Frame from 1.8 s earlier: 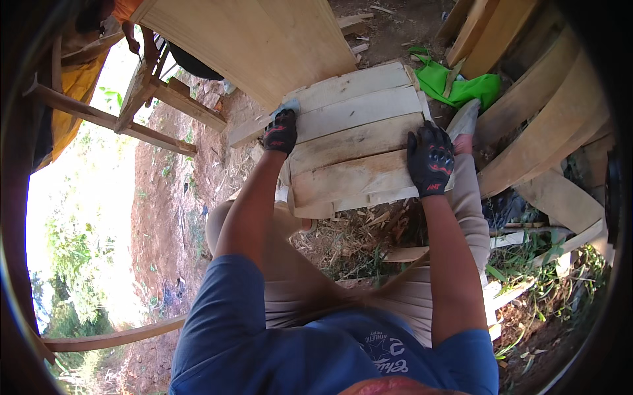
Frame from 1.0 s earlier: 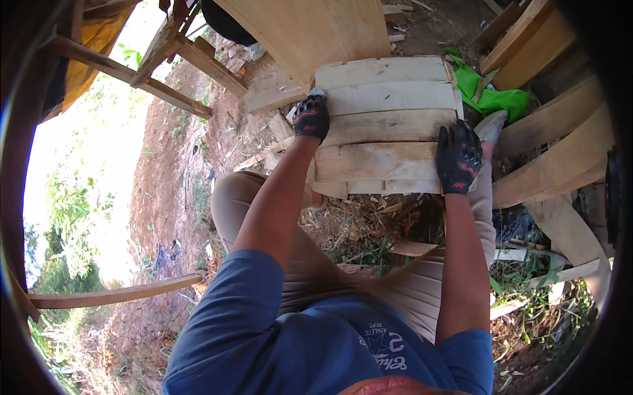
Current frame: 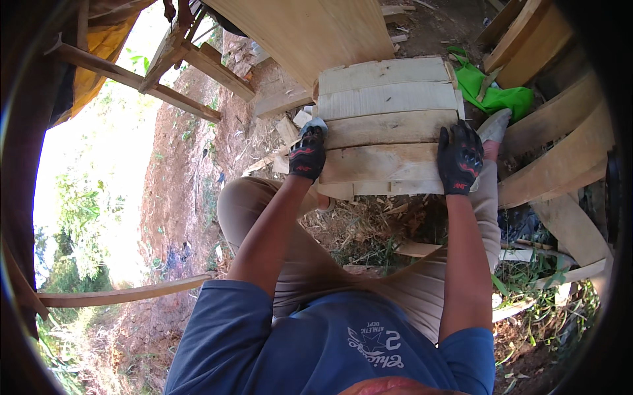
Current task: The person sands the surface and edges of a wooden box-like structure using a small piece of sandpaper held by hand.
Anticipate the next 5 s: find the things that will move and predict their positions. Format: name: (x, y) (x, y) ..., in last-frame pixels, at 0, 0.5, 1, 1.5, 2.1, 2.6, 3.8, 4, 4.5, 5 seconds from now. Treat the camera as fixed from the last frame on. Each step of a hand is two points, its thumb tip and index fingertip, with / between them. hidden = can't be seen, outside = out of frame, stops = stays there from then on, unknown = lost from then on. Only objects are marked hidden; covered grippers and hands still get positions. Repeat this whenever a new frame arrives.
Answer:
small piece of sandpaper: (315, 125) (315, 100) (315, 101) (314, 146) (308, 92) (318, 79) (345, 97) (344, 106) (324, 79) hidden
left hand: (319, 139)/(317, 129) (320, 108)/(319, 104) (319, 112)/(318, 108) (316, 162)/(317, 149) (315, 97)/(313, 97) (324, 88)/(322, 80) (372, 101)/(372, 90) (362, 117)/(365, 104) (348, 76)/(346, 68) (364, 109)/(357, 95)

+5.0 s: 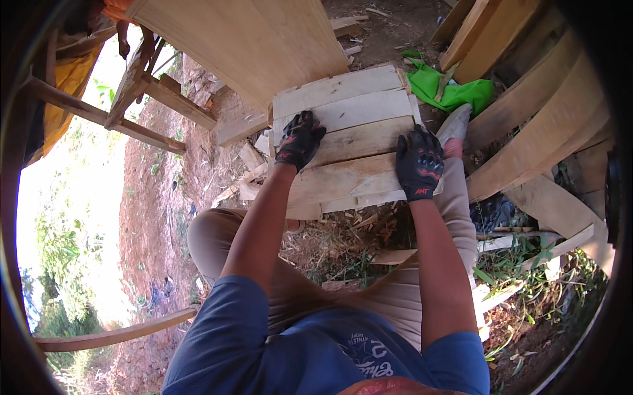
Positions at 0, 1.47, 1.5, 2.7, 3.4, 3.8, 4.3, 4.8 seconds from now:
small piece of sandpaper: hidden hidden hidden hidden (297, 99) (294, 114) (294, 113) (320, 81)
left hand: (319, 128)/(312, 114) (334, 99)/(327, 91) (334, 96)/(327, 89) (339, 82)/(334, 79) (320, 93)/(316, 91) (293, 97)/(295, 104) (280, 96)/(295, 96) (252, 92)/(258, 97)
right hand: (404, 138)/(412, 134) (402, 137)/(411, 135) (402, 137)/(411, 134) (402, 138)/(412, 133) (402, 137)/(413, 134) (403, 137)/(414, 133) (363, 132)/(357, 123) (319, 80)/(322, 72)

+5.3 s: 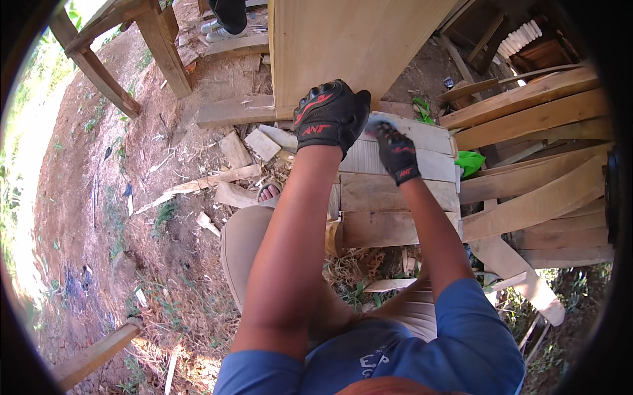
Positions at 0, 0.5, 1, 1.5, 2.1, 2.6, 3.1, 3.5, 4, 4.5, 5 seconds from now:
small piece of sandpaper: (379, 122) (371, 116) (354, 126) (357, 103) (340, 99) (361, 102) (380, 105) (381, 106) (423, 103) (409, 117) (441, 120)
left hand: (360, 98)/(342, 104) (353, 106)/(329, 108) (341, 97)/(327, 110) (341, 99)/(321, 108) (335, 98)/(316, 109) (341, 101)/(319, 111) (347, 116)/(328, 118) (342, 111)/(320, 120) (347, 115)/(321, 124) (346, 116)/(327, 127) (349, 123)/(333, 132)
right hand: (380, 133)/(377, 126) (374, 135)/(371, 131) (353, 139)/(346, 132) (355, 109)/(353, 108) (347, 108)/(345, 106) (333, 110)/(330, 107) (383, 118)/(379, 113) (384, 116)/(384, 115) (420, 106)/(422, 105) (414, 119)/(409, 116) (445, 123)/(442, 118)

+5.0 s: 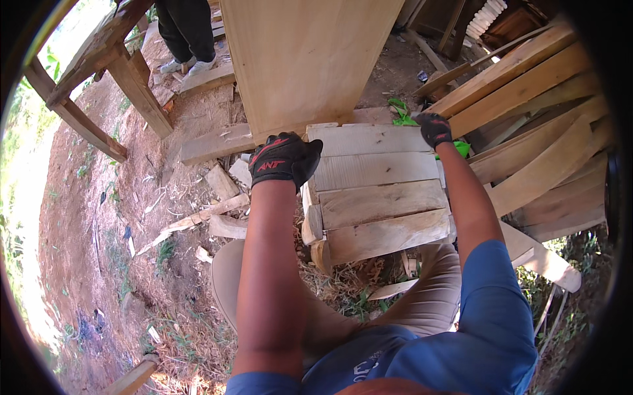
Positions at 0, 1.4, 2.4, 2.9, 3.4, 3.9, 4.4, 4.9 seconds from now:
small piece of sandpaper: (416, 118) (403, 115) (406, 138) (375, 142) (410, 125) (399, 146) (395, 137) (397, 138)
left hand: (316, 143)/(304, 155) (304, 152)/(287, 154) (328, 164)/(301, 165) (329, 165)/(303, 168) (325, 163)/(300, 168) (336, 162)/(309, 165) (330, 162)/(303, 166) (324, 170)/(299, 173)
right hand: (421, 120)/(417, 116) (410, 124)/(405, 121) (401, 148)/(399, 147) (372, 152)/(373, 154) (407, 142)/(410, 131) (397, 163)/(397, 152) (389, 149)/(387, 143) (393, 149)/(389, 144)

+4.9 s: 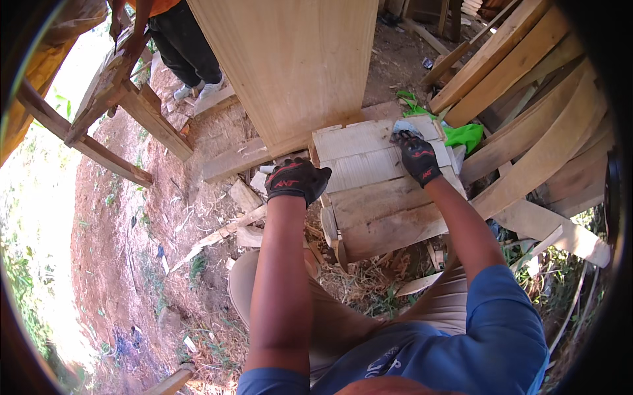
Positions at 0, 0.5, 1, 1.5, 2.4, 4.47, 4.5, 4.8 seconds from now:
small piece of sandpaper: (405, 129) (409, 133) (416, 129) (417, 129) (412, 128) (405, 126) (403, 127) (414, 120)
left hand: (330, 172)/(309, 177) (334, 169)/(311, 176) (329, 168)/(319, 168) (332, 166)/(318, 166) (330, 169)/(309, 168) (341, 172)/(319, 177) stops
right hand: (402, 141)/(398, 137) (405, 148)/(403, 142) (410, 138)/(408, 134) (410, 137)/(409, 133) (403, 137)/(405, 133) (408, 136)/(404, 132) (404, 138)/(399, 135) (408, 128)/(404, 124)

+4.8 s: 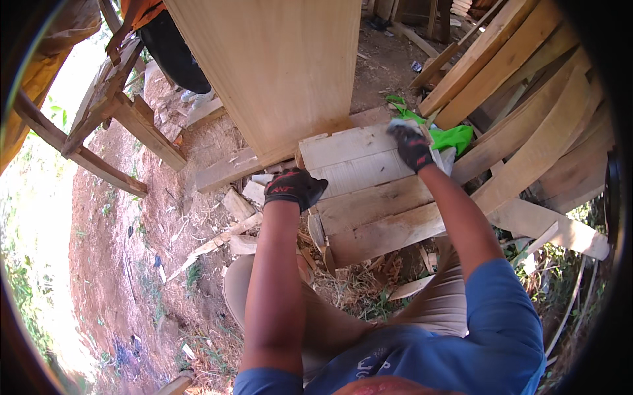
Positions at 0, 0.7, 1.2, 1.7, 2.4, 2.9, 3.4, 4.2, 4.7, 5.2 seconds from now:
small piece of sandpaper: (401, 125) (397, 150) (405, 152) (412, 154) (405, 145) (403, 142) (413, 153) (372, 147) (360, 156) (367, 138)
left hand: (325, 182)/(303, 188) (326, 183)/(306, 184) (332, 177)/(310, 183) (331, 180)/(308, 188) (326, 185)/(306, 185) (327, 186)/(308, 189) (325, 179)/(303, 187) (325, 180)/(303, 186) (329, 179)/(308, 182) (300, 155)/(281, 160)
right hand: (395, 133)/(391, 129) (401, 157)/(400, 151) (399, 162)/(396, 156) (401, 167)/(402, 159) (401, 150)/(403, 151) (403, 149)/(404, 147) (409, 164)/(407, 159) (382, 161)/(376, 156) (378, 161)/(365, 157) (372, 151)/(363, 141)

